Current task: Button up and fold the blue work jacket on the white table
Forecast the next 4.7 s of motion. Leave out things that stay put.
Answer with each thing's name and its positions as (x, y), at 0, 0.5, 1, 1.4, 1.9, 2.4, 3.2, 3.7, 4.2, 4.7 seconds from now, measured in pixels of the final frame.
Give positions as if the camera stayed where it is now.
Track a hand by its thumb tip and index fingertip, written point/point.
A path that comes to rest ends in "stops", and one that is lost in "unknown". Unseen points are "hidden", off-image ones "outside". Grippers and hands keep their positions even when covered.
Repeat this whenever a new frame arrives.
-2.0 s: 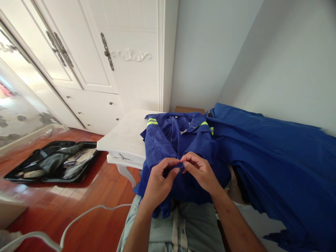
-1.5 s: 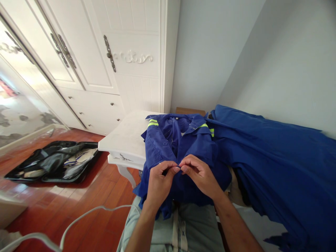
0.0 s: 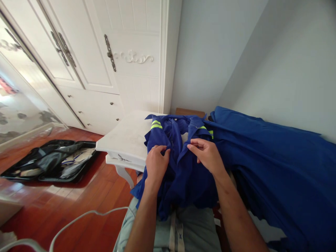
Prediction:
blue work jacket with reflective stripes: (180, 161) (179, 166) (180, 169) (180, 169) stops
left hand: (168, 149)/(167, 148) (175, 151)/(174, 147) (176, 153)/(176, 153) (174, 154)/(176, 153) (173, 153)/(174, 153) (179, 158)/(177, 153) (172, 159)/(174, 157) (170, 160)/(175, 155) (173, 158)/(177, 156) (173, 158)/(178, 157)
right hand: (187, 146)/(186, 143) (179, 152)/(179, 148) (182, 156)/(180, 151) (182, 156)/(178, 152) (177, 158)/(176, 153) (177, 157)/(175, 152) (177, 156)/(174, 152) (179, 159)/(177, 154) (183, 160)/(182, 155) (180, 158)/(177, 153)

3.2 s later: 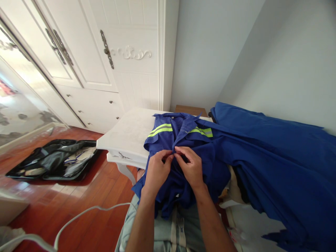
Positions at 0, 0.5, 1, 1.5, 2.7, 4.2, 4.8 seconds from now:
left hand: (172, 155)/(174, 153) (170, 157)/(175, 151) (173, 155)/(177, 152) (173, 155)/(178, 153) (171, 152)/(172, 151) (175, 154)/(179, 153) (178, 154)/(182, 155)
right hand: (177, 153)/(173, 149) (179, 155)/(177, 150) (183, 157)/(182, 152) (179, 154)/(177, 149) (176, 156)/(174, 149) (180, 156)/(178, 151) (184, 153)/(182, 150)

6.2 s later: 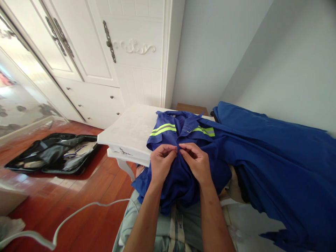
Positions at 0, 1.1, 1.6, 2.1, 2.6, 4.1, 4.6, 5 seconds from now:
left hand: (177, 150)/(176, 148) (178, 150)/(172, 148) (181, 151)/(174, 147) (176, 159)/(176, 147) (167, 135)/(164, 132) (178, 141)/(177, 132) (175, 142)/(178, 138) (176, 143)/(179, 139)
right hand: (181, 150)/(178, 147) (180, 151)/(176, 148) (180, 150)/(176, 147) (181, 133)/(180, 139) (192, 130)/(196, 138) (181, 140)/(184, 129) (183, 142)/(184, 132) (186, 141)/(185, 130)

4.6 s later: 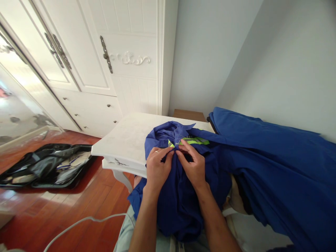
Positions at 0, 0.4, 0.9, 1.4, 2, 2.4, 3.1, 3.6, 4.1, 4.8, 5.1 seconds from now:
blue work jacket with reflective stripes: (177, 183) (179, 184) (178, 185) (177, 186) (178, 186) (178, 185) (177, 187) (178, 188) (180, 187) (179, 190) (179, 191)
left hand: (171, 151)/(174, 148) (172, 152)/(176, 149) (170, 154)/(173, 148) (171, 152)/(170, 146) (172, 152)/(170, 148) (171, 151)/(170, 148) (171, 153)/(169, 146) (175, 157)/(170, 147) (174, 158)/(169, 147) (173, 159)/(169, 147) (170, 160)/(169, 145)
right hand: (179, 151)/(180, 141) (182, 150)/(180, 139) (175, 152)/(174, 136) (175, 154)/(177, 138) (177, 152)/(178, 141) (177, 152)/(177, 142) (179, 150)/(173, 144) (180, 150)/(173, 143) (177, 156)/(171, 147) (174, 154)/(170, 152) (174, 154)/(167, 149)

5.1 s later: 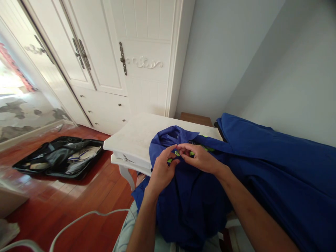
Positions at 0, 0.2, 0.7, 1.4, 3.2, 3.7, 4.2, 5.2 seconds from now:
blue work jacket with reflective stripes: (184, 190) (184, 190) (183, 190) (185, 190) (185, 184) (186, 182) (187, 187) (205, 170)
left hand: (177, 160)/(177, 146) (176, 159)/(178, 146) (176, 155)/(176, 147) (175, 158)/(180, 152) (155, 149)/(159, 136) (151, 133)/(150, 126) (153, 177)/(155, 169) (104, 117)/(95, 114)
right hand: (181, 155)/(175, 150) (182, 154)/(175, 148) (177, 153)/(176, 148) (184, 142)/(189, 136) (186, 143)/(181, 133) (212, 153)/(202, 134) unknown

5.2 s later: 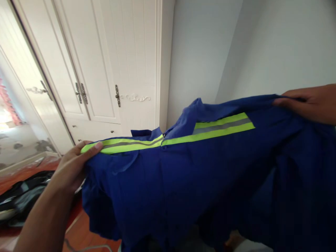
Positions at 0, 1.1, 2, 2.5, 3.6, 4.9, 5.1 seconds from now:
blue work jacket with reflective stripes: (181, 182) (164, 183) (158, 179) (158, 178) (158, 176) (155, 177) (154, 177)

